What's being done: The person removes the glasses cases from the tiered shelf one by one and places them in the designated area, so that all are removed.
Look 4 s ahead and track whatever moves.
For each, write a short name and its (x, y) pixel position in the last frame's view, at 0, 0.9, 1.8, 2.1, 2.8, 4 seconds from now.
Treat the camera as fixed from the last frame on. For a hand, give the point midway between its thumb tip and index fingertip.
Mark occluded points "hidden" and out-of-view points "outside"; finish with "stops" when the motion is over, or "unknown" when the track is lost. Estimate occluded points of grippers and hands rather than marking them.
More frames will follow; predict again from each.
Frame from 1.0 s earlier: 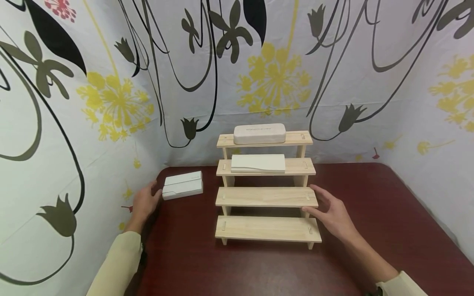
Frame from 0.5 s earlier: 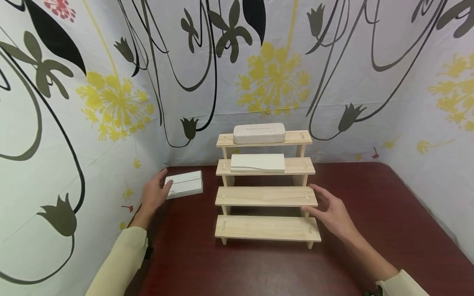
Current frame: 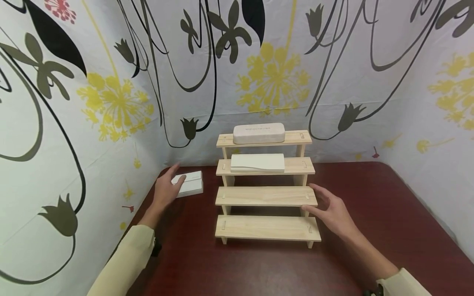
left hand: (186, 170) (211, 161) (229, 161) (230, 161) (231, 162) (241, 161)
right hand: (311, 195) (314, 185) (310, 171) (309, 169) (309, 165) (308, 164)

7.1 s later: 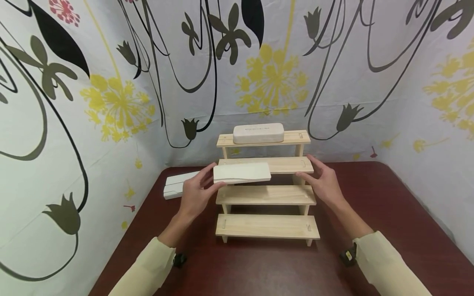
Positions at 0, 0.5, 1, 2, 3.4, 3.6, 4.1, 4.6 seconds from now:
flat cream flap glasses case: (242, 173) (234, 176) (220, 181) (197, 192) (184, 197) stops
left hand: (225, 173) (216, 179) (202, 185) (179, 197) (169, 202) stops

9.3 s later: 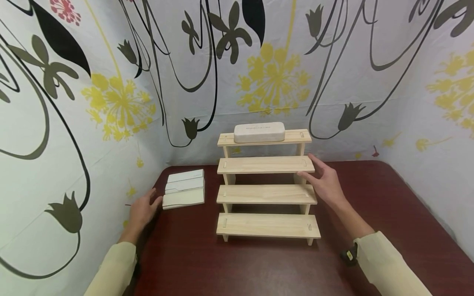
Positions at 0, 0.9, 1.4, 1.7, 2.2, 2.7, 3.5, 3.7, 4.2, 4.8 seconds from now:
left hand: (162, 193) (176, 156) (203, 140) (217, 133) (239, 128) (247, 130) (247, 130) (246, 130) (246, 135) (239, 141)
right hand: (308, 162) (310, 160) (309, 157) (308, 152) (310, 141) (307, 136) stops

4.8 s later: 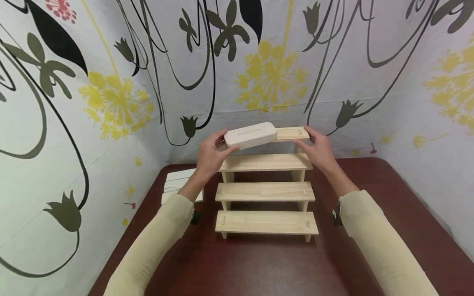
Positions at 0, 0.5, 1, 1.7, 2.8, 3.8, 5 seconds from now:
rounded white hard glasses case: (250, 136) (245, 141) (241, 146) (230, 159) (205, 177) (191, 193) (187, 210)
left hand: (238, 139) (232, 145) (226, 151) (215, 164) (190, 183) (177, 199) (175, 212)

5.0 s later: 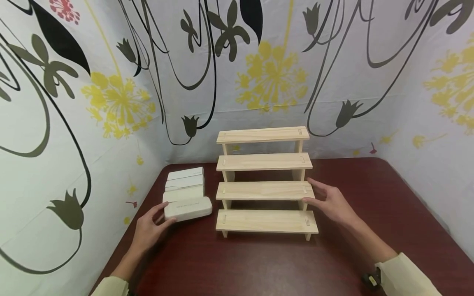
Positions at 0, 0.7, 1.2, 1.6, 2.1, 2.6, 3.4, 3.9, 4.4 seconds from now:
left hand: (176, 211) (174, 211) (171, 211) (170, 211) (170, 211) (169, 210) stops

